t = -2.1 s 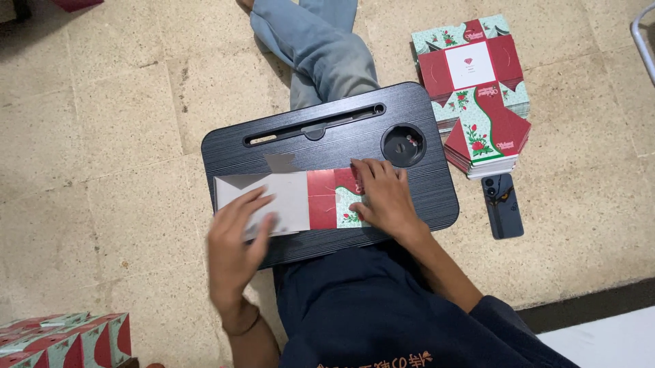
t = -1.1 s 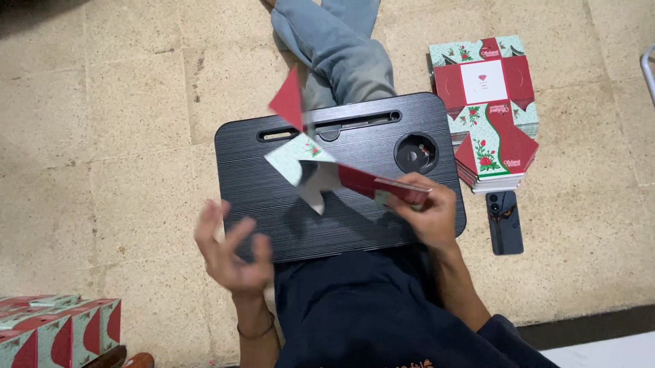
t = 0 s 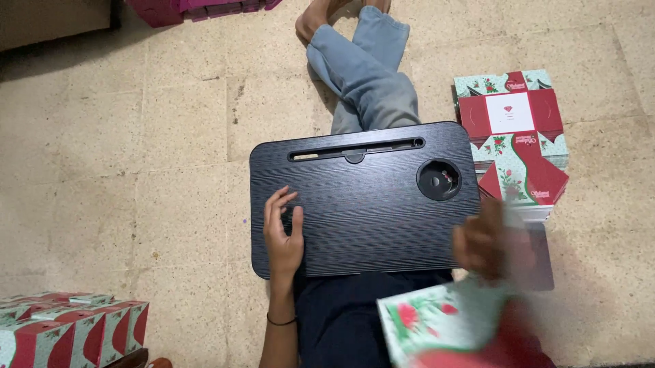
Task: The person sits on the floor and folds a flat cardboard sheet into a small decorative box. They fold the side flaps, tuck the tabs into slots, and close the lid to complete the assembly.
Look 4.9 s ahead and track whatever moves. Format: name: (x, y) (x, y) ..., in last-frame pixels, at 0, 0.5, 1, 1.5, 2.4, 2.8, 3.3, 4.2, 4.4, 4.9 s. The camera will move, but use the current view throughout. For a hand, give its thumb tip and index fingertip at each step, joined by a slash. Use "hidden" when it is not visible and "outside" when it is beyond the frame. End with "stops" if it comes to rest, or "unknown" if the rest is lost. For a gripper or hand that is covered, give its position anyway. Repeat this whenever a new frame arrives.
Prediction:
red and mint floral cardboard box blank: (481, 312) (520, 294) (446, 222) (447, 164) (412, 183) (365, 176) (367, 212) (348, 210) (340, 215) (347, 192)
left hand: (298, 207)/(298, 197) (319, 210)/(312, 199) (320, 210)/(313, 198) (319, 210)/(312, 198) (324, 215)/(318, 201) (328, 251)/(324, 226) (327, 235)/(322, 201) (313, 232)/(321, 216) (302, 229)/(312, 212) (283, 226)/(317, 216)
right hand: (468, 222)/(462, 212) (530, 221)/(513, 233) (464, 178)/(467, 171) (508, 165)/(514, 153) (477, 147)/(497, 146) (424, 169)/(456, 164) (371, 230)/(381, 220) (375, 228)/(379, 214) (394, 217)/(397, 212) (400, 214)/(402, 215)

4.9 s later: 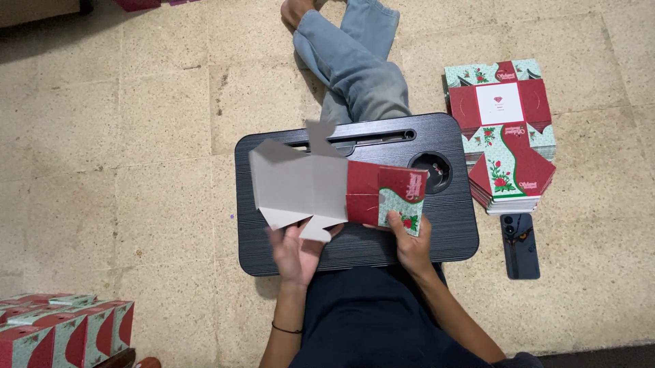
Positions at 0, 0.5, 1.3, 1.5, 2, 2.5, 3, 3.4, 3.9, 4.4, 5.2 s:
red and mint floral cardboard box blank: (336, 189) (339, 192) (364, 199) (366, 198) (399, 227) (520, 258) (419, 247) (482, 257) (389, 230) (377, 217) (373, 215)
left hand: (270, 225)/(305, 214) (329, 236)/(306, 210) (359, 274)/(342, 208) (361, 284)/(349, 214) (294, 219)/(282, 195) (314, 215)/(309, 199) (317, 214)/(311, 201) (318, 214)/(312, 201) (318, 214)/(312, 202) (311, 213)/(304, 193) (316, 214)/(311, 199)
right hand: (389, 210)/(392, 211) (391, 211)/(396, 209) (393, 216)/(400, 200) (382, 223)/(396, 201) (425, 226)/(433, 197) (492, 213)/(469, 179) (450, 225)/(452, 200) (432, 217)/(445, 191) (425, 218)/(429, 194) (413, 216)/(424, 190) (407, 222)/(418, 196)

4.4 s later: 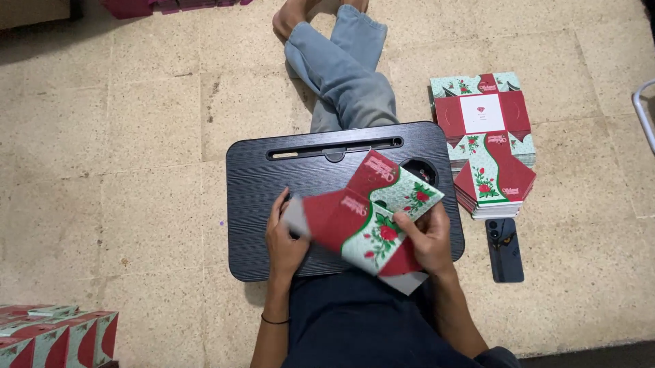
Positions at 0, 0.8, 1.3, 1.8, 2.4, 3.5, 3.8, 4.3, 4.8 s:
red and mint floral cardboard box blank: (368, 220) (364, 218) (388, 269) (363, 254) (402, 277) (350, 228) (405, 228) (338, 209) (335, 206)
left hand: (303, 216)/(296, 196) (309, 217)/(303, 202) (310, 215)/(305, 202) (312, 216)/(306, 204) (312, 216)/(306, 203) (314, 219)/(307, 207) (304, 215)/(309, 206) (303, 222)/(300, 207) (301, 224)/(259, 191)
right hand: (403, 218)/(413, 193) (397, 224)/(408, 198) (412, 229)/(406, 203) (404, 231)/(400, 207) (406, 237)/(402, 207) (383, 231)/(391, 205) (422, 221)/(413, 186) (372, 217)/(411, 185) (386, 206)/(406, 187)

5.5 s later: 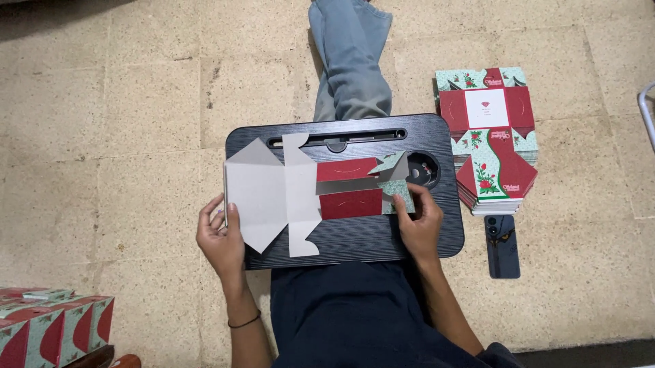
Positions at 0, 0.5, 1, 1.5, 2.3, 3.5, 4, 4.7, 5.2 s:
red and mint floral cardboard box blank: (312, 191) (305, 192) (299, 185) (295, 182) (296, 183) (306, 180) (309, 178) (327, 196) (324, 217)
left hand: (233, 207)/(221, 197) (232, 201)/(214, 192) (320, 199)/(317, 194) (324, 199)/(322, 200) (330, 199)/(322, 202) (333, 208)/(333, 211) (333, 205)/(334, 206) (270, 263)/(272, 257) (303, 229)/(302, 214)
right hand: (394, 195)/(403, 187) (391, 208)/(392, 204) (396, 197)/(392, 193) (375, 197)/(373, 190) (370, 202)/(369, 200) (366, 209)/(361, 209) (367, 212)/(370, 197) (406, 199)/(399, 205) (391, 209)/(389, 220)

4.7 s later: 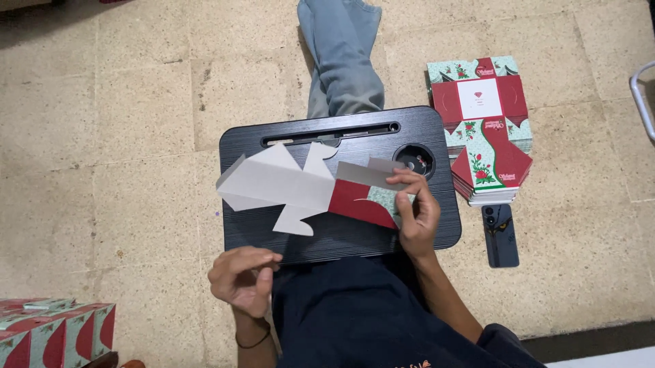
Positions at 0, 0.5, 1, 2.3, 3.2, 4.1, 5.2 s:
red and mint floral cardboard box blank: (322, 192) (320, 214) (325, 217) (341, 217) (324, 214) (323, 237) (358, 207)
left hand: (268, 261)/(270, 256) (300, 226)/(299, 211) (320, 227)/(300, 206) (334, 256)/(329, 214) (305, 245)/(291, 207) (297, 244)/(296, 223) (340, 238)/(339, 235)
right hand: (401, 192)/(395, 198) (387, 203)/(385, 214) (373, 209)/(374, 219) (366, 220)/(367, 219) (417, 204)/(417, 199) (355, 270)/(342, 248) (361, 236)/(360, 218)

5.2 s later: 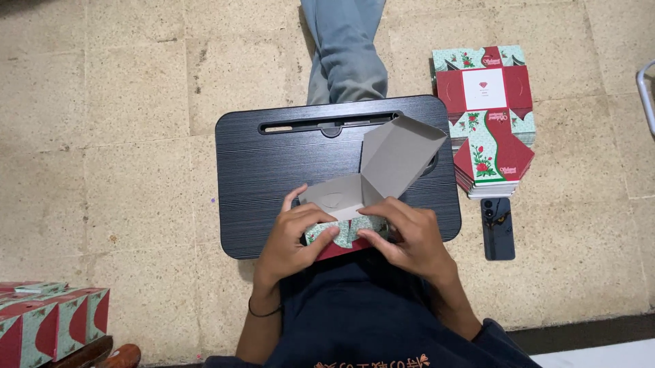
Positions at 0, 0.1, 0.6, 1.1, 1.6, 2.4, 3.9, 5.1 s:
left hand: (339, 231)/(338, 228) (336, 228)/(335, 227) (330, 225)/(335, 206) (330, 226)/(333, 205) (329, 225)/(330, 201) (333, 232)/(330, 218) (333, 237)/(307, 225) (336, 232)/(318, 209)
right hand: (361, 230)/(360, 212) (358, 232)/(359, 210) (361, 229)/(372, 204) (362, 222)/(375, 202) (361, 218)/(369, 191) (365, 215)/(356, 202) (356, 223)/(348, 216) (360, 227)/(351, 220)

